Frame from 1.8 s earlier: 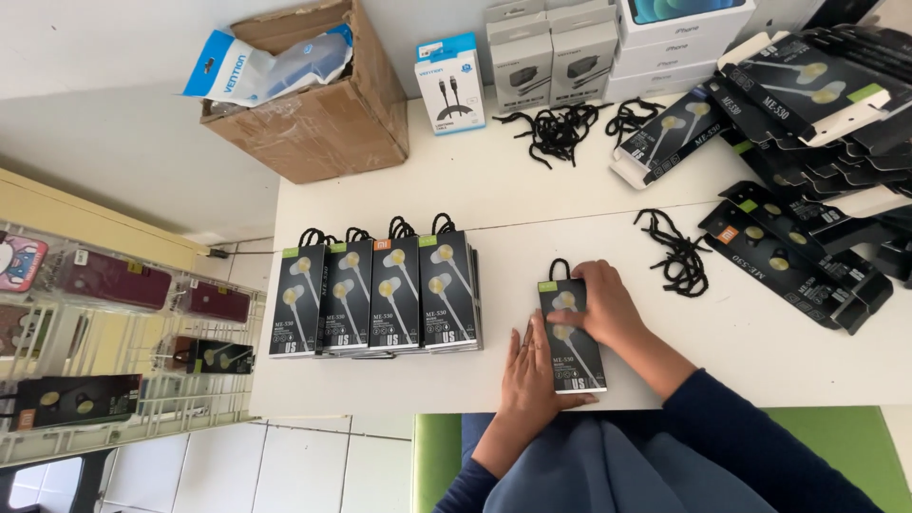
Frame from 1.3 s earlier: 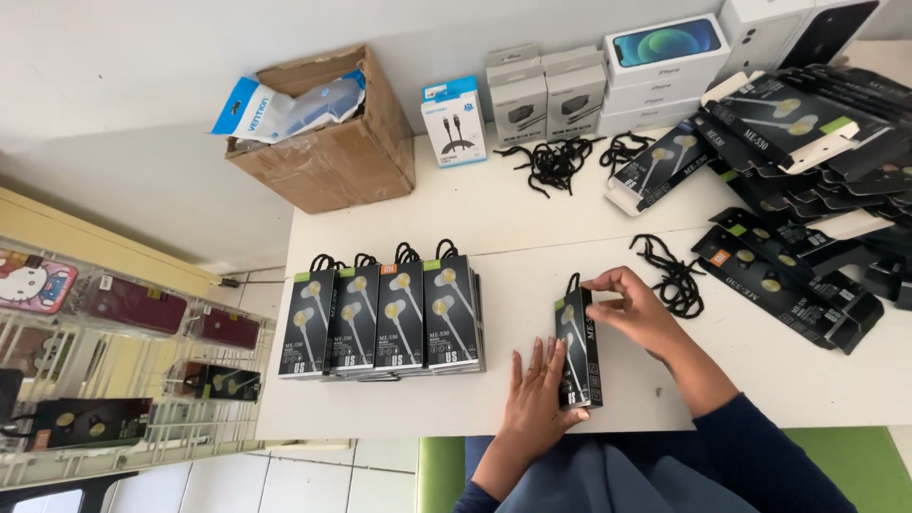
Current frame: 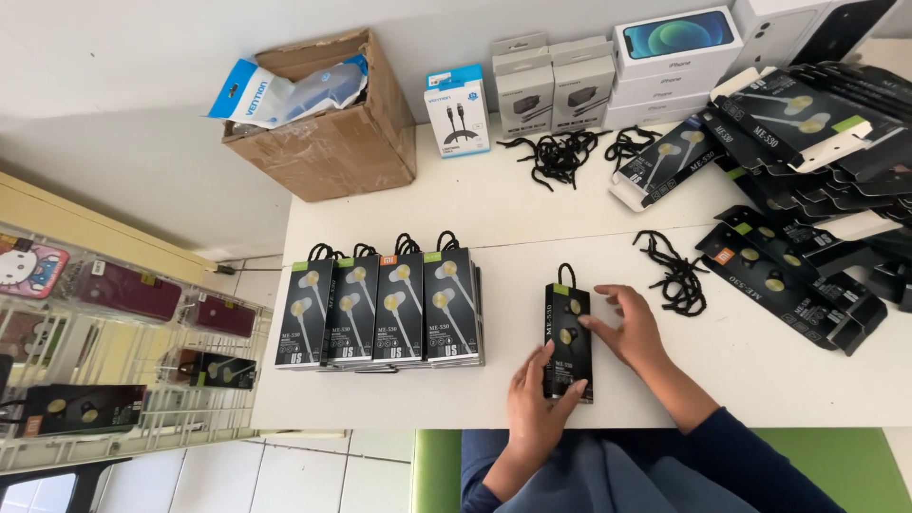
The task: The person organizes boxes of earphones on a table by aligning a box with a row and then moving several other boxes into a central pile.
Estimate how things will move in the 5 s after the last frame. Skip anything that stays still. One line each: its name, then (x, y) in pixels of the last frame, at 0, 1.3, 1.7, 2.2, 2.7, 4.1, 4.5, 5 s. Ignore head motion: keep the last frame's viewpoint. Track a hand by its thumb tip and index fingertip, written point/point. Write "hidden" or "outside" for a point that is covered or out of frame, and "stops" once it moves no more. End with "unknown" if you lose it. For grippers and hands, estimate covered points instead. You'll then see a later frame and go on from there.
black earphone box with cord handle: (569, 343) (568, 345) (569, 344) (568, 345) (567, 343) (566, 337) (563, 329) (557, 327)
left hand: (581, 383)/(550, 346) (611, 403)/(540, 335) (612, 404)/(540, 335) (609, 403)/(548, 334) (608, 402)/(547, 333) (586, 388)/(551, 340) (562, 381)/(551, 344) (583, 377)/(542, 334)
right hand: (581, 318)/(595, 290) (547, 329)/(573, 286) (556, 286)/(573, 280) (542, 286)/(571, 276) (576, 364)/(578, 291) (553, 290)/(580, 275) (575, 282)/(578, 268) (571, 321)/(575, 278)

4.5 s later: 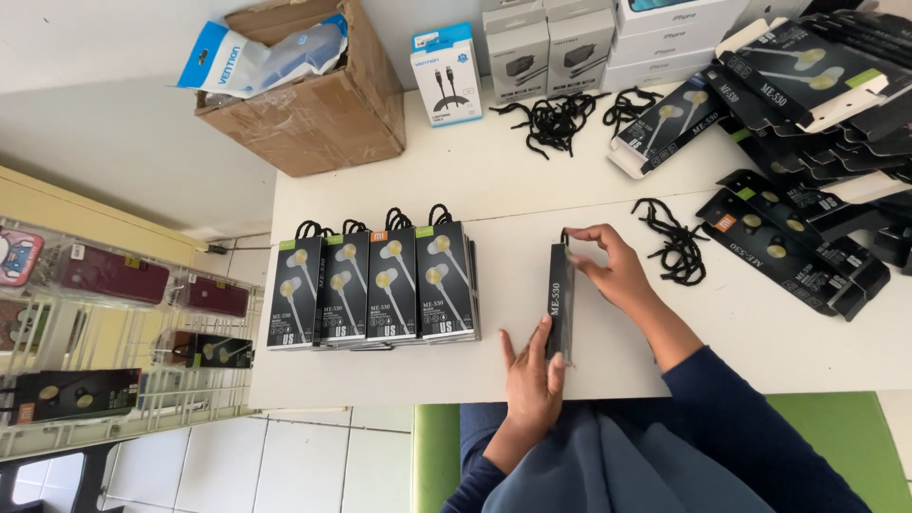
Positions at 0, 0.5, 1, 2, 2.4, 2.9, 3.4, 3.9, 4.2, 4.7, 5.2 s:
black earphone box with cord handle: (560, 304) (555, 302) (552, 304) (526, 300) (385, 288) (350, 284) (343, 290) (338, 283) stops
flat black earphone carton with green label: (799, 225) (799, 225) (799, 225) (799, 225) (799, 225) (799, 225) (799, 225) (799, 225) (799, 225) (799, 225) (833, 219)
left hand: (560, 357)/(547, 319) (581, 351)/(539, 309) (586, 350)/(541, 309) (548, 371)/(509, 335) (394, 354)/(365, 347) (362, 339)/(332, 332) (352, 336)/(331, 336) (449, 346)/(451, 351) (613, 319)/(617, 281) (702, 305)/(700, 262) (822, 269)/(782, 236)
right hand: (572, 255)/(576, 240) (568, 295)/(573, 250) (566, 240)/(555, 244) (545, 246)/(545, 240) (391, 235)/(395, 231) (351, 236)/(353, 230) (344, 239)/(351, 236) (478, 269)/(479, 260) (606, 306)/(598, 298) (717, 275)/(702, 276) (829, 260)/(826, 250)

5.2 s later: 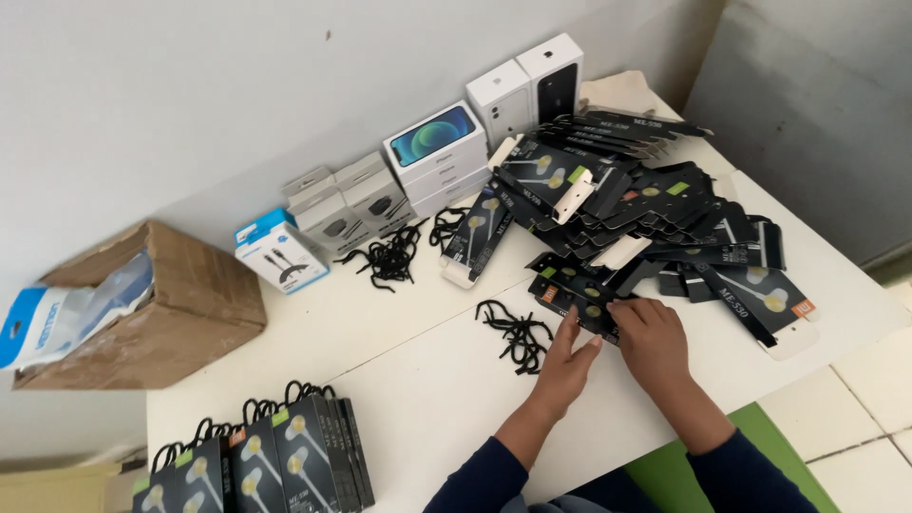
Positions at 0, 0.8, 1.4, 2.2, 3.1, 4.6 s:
flat black earphone carton with green label: (593, 291) (440, 410) (436, 415) (443, 412) (436, 413) (440, 404)
left hand: (597, 339)/(572, 311) (442, 436)/(407, 411) (462, 466)/(425, 422) (461, 471)/(418, 426) (452, 471)/(420, 426) (468, 457)/(425, 419)
right hand: (620, 315)/(612, 309) (468, 450)/(464, 430) (456, 417)/(431, 402) (455, 380)/(448, 357) (446, 430)/(435, 415) (435, 403)/(454, 378)

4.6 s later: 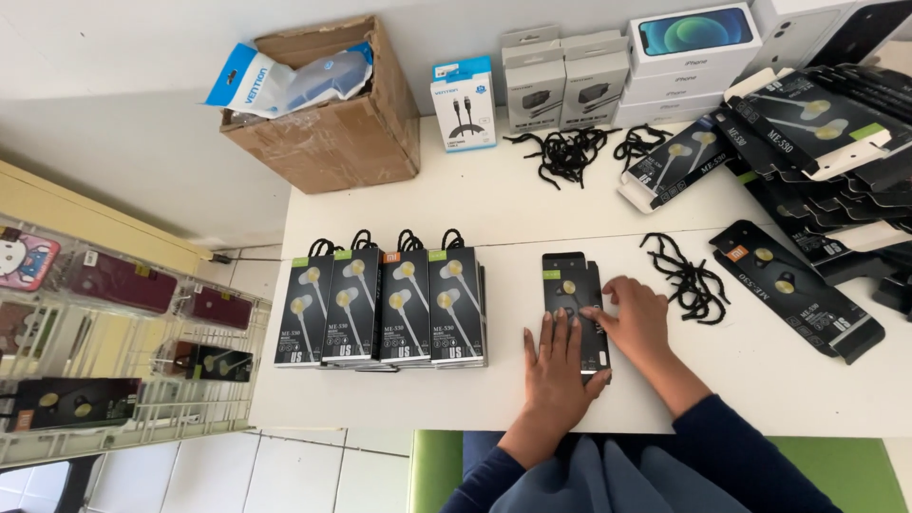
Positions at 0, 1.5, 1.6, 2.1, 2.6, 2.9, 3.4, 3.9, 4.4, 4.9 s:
flat black earphone carton with green label: (574, 315) (570, 318) (577, 317) (564, 328) (587, 315) (577, 311) (578, 294) (568, 290) (560, 289) (576, 317)
left hand: (609, 369)/(575, 320) (533, 321)/(538, 293) (544, 325)/(539, 297) (526, 305)/(541, 310) (566, 317)/(559, 344) (553, 312)/(551, 342) (557, 311)/(562, 338) (550, 315)/(554, 339) (540, 319)/(547, 335) (558, 331)/(531, 298)
right hand: (582, 310)/(608, 296) (590, 318)/(602, 284) (589, 312)/(600, 284) (591, 324)/(591, 325) (618, 270)/(622, 285) (602, 294)/(611, 314) (605, 296)/(612, 317) (601, 310)/(606, 333) (583, 341)/(593, 349) (603, 323)/(602, 308)

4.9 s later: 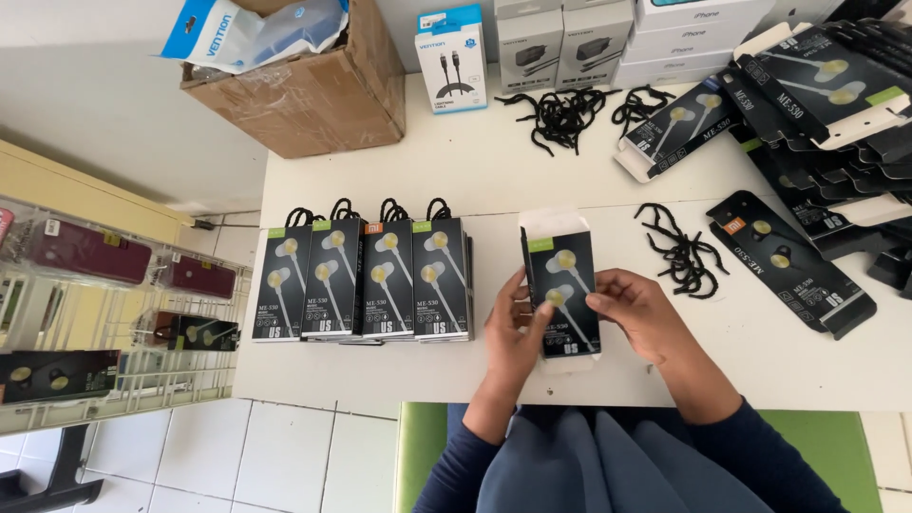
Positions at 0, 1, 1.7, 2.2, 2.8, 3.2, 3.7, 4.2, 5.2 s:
flat black earphone carton with green label: (561, 292) (567, 306) (575, 302) (578, 305) (562, 297) (570, 282) (558, 280) (557, 292) (554, 295)
left hand: (543, 307)/(516, 272) (537, 308)/(529, 282) (581, 329)/(536, 272) (585, 333)/(539, 274) (577, 320)/(524, 267) (547, 316)/(526, 279) (568, 332)/(522, 282) (584, 342)/(557, 297) (587, 344)/(552, 299)
right hand: (589, 298)/(589, 282) (582, 303)/(597, 296) (595, 279)/(611, 284) (607, 252)/(619, 260) (589, 265)/(598, 253) (589, 282)/(599, 279) (576, 302)/(590, 293) (574, 317)/(574, 294) (583, 240)/(596, 239)

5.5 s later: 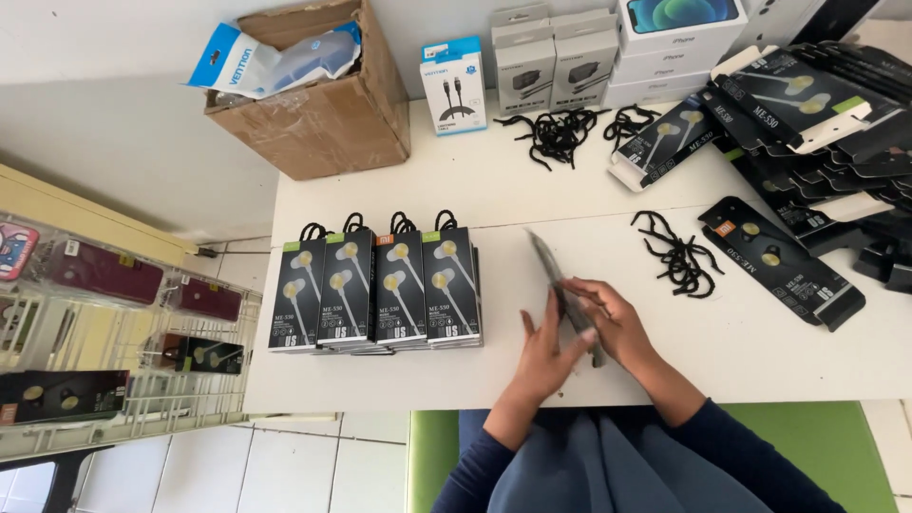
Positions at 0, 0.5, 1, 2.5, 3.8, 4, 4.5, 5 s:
flat black earphone carton with green label: (566, 295) (547, 294) (550, 289) (567, 310) (554, 301) (562, 289) (554, 288) (579, 308)
left hand: (595, 334)/(556, 288) (582, 346)/(550, 299) (589, 341)/(552, 297) (568, 347)/(538, 289) (530, 313)/(540, 324) (549, 321)/(550, 327) (559, 317)/(523, 280) (562, 322)/(534, 273)
right hand: (579, 300)/(566, 282) (568, 321)/(572, 301) (558, 271)/(583, 273) (575, 308)/(577, 278) (582, 311)/(587, 315) (590, 300)/(592, 306) (582, 316)/(585, 302) (613, 322)/(621, 263)

